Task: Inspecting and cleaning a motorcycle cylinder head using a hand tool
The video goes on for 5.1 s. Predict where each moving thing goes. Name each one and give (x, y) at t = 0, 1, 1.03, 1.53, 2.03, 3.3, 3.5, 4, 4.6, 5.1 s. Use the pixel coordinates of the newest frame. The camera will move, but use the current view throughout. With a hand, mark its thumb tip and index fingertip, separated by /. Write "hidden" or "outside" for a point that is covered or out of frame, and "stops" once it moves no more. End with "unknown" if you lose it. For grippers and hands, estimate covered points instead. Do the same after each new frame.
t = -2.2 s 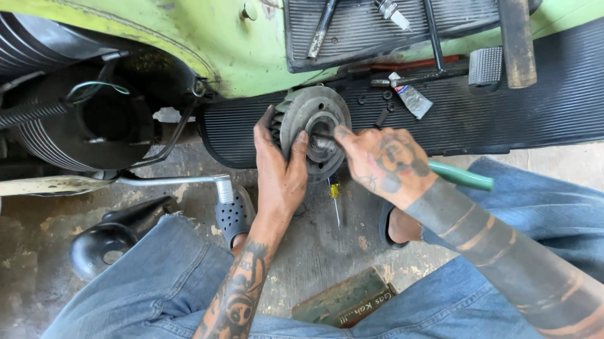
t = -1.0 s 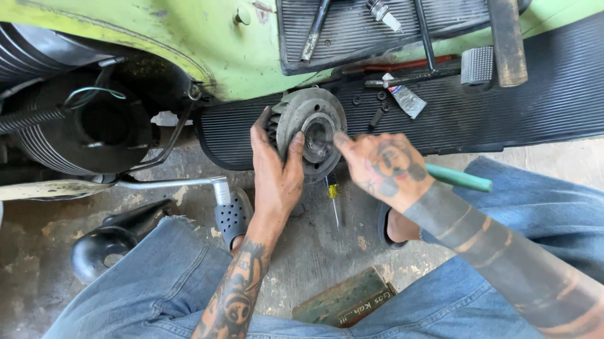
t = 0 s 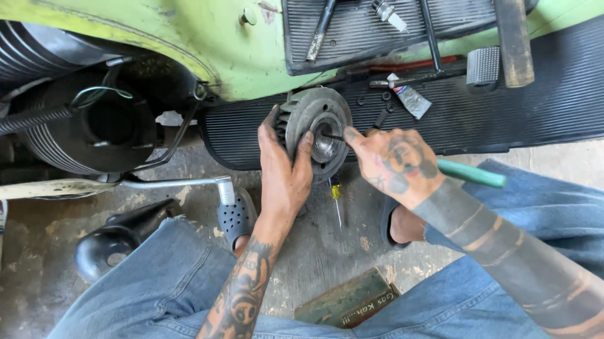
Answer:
round finned metal flywheel: (316, 134) (317, 133) (318, 132) (318, 131) (321, 132) (322, 131) (324, 130) (332, 124) (342, 117) (348, 116)
green-handled scraping tool: (452, 169) (450, 175) (450, 178) (450, 179) (453, 175) (467, 159) (473, 148) (477, 151) (486, 152) (489, 156)
left hand: (312, 134)/(280, 106) (312, 135)/(281, 107) (312, 134)/(281, 107) (313, 134)/(282, 108) (316, 134)/(285, 107) (317, 131)/(285, 102) (319, 127)/(288, 98) (329, 121)/(299, 89) (346, 120)/(316, 81) (352, 119)/(324, 81)
right hand: (357, 145)/(355, 146) (361, 145)/(355, 142) (360, 147)/(352, 144) (356, 150)/(356, 152) (363, 143)/(354, 139) (369, 139)/(359, 129) (376, 132)/(366, 127) (385, 132)/(377, 129) (394, 136)/(387, 129) (393, 135)/(385, 133)

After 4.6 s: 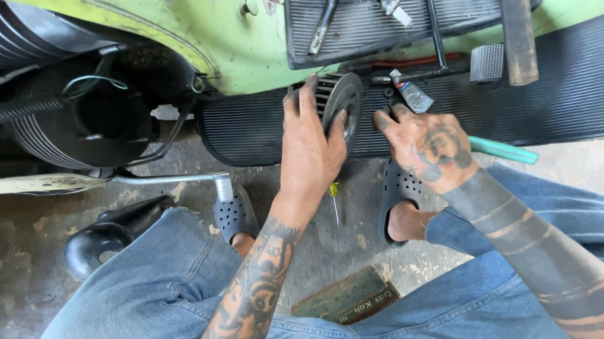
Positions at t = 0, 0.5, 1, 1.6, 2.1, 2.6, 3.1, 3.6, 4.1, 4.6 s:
round finned metal flywheel: (341, 111) (346, 111) (346, 109) stops
green-handled scraping tool: (484, 146) (487, 150) (484, 155) (483, 151) (482, 154) (483, 153) (484, 158) stops
left hand: (344, 114)/(314, 75) (350, 113)/(322, 75) (351, 116)/(325, 74) (352, 114)/(322, 76) (355, 115)/(327, 70) stops

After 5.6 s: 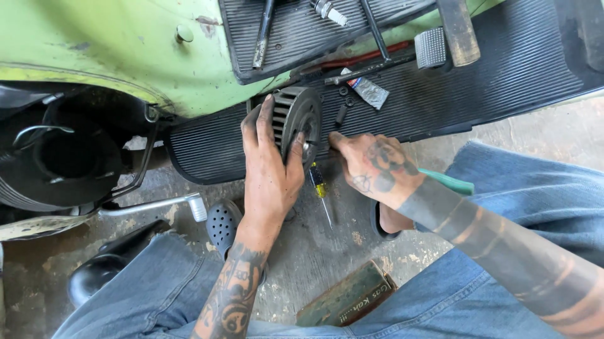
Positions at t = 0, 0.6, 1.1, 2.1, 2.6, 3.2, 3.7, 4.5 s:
round finned metal flywheel: (297, 122) (277, 137) stops
green-handled scraping tool: (438, 179) (409, 169) (402, 178) (400, 159) (398, 163) (401, 166) (403, 162) (407, 158)
left hand: (301, 134)/(271, 95) (262, 141)/(236, 112) (254, 146)/(232, 118) (253, 144)/(235, 111) (251, 140)/(236, 108) (253, 141)/(238, 110) (256, 139)/(240, 107) (253, 125)/(228, 108)
right hand: (343, 159)/(337, 152) (326, 148)/(310, 133) (312, 152)/(308, 149) (311, 154)/(302, 143) (309, 158)/(303, 147) (313, 157)/(308, 149) (308, 146)/(312, 143) (298, 149)/(310, 139)

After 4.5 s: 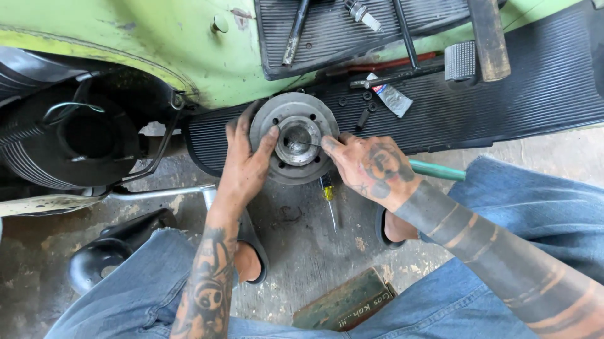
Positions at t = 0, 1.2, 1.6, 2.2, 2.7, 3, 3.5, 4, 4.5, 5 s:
round finned metal flywheel: (294, 137) (301, 147) (304, 151) (304, 149) (304, 149) (307, 151) (306, 151) (307, 153) stops
green-handled scraping tool: (425, 169) (427, 186) (426, 185) (423, 189) (424, 188) (426, 188) (426, 192) (431, 189) (434, 190) (431, 200)
left hand: (277, 124)/(252, 106) (278, 152)/(274, 141) (289, 163)/(269, 144) (286, 157)/(267, 140) (289, 156)/(264, 138) (295, 155)/(262, 142) (293, 156)/(263, 142) (294, 157)/(261, 142) (296, 168)/(279, 147) (297, 158)/(270, 140)
right hand: (318, 151)/(330, 142) (335, 152)/(334, 146) (326, 151)/(343, 167) (325, 160)/(335, 167) (330, 160)/(328, 152) (332, 162)/(330, 153) (333, 163)/(333, 157) (325, 162)/(338, 170) (326, 163)/(338, 171) (338, 170)/(342, 173)

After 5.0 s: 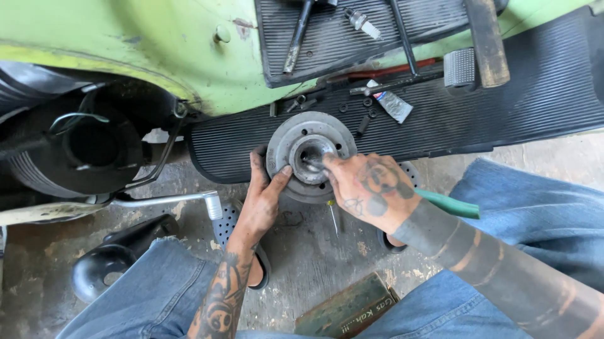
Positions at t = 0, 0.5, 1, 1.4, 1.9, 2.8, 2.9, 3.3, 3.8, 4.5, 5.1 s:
green-handled scraping tool: (434, 200) (431, 198) (432, 199) (431, 198) (432, 200) (434, 192) (434, 198) (432, 192) (434, 189) (436, 190) (438, 180)
right hand: (339, 170)/(344, 173) (321, 167)/(344, 181) (331, 170)/(332, 164) (334, 167)/(335, 164) (333, 170)/(332, 164) (336, 168)/(338, 165) (335, 169)/(337, 163) (332, 165)/(343, 170) (340, 166)/(340, 159) (342, 170)/(339, 162) (346, 161)/(341, 151)

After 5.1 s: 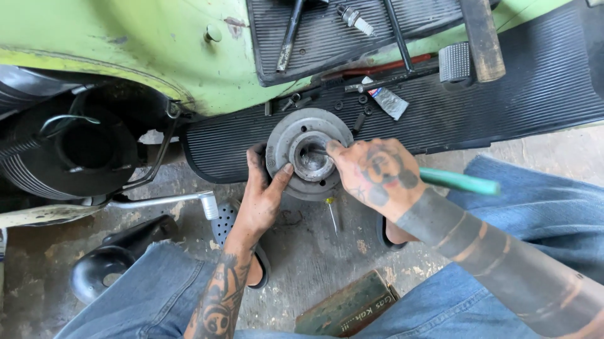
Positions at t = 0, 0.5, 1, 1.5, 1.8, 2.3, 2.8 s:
left hand: (290, 166)/(275, 144) (290, 163)/(273, 143) (296, 162)/(274, 142) (295, 158)/(274, 140) (306, 149)/(261, 137) (295, 148)/(258, 135) (288, 149)/(257, 134)
right hand: (344, 160)/(340, 149) (343, 155)/(341, 151) (333, 156)/(341, 157) (329, 152)/(345, 162) (339, 156)/(341, 151) (338, 153)/(338, 149) (331, 155)/(348, 158)

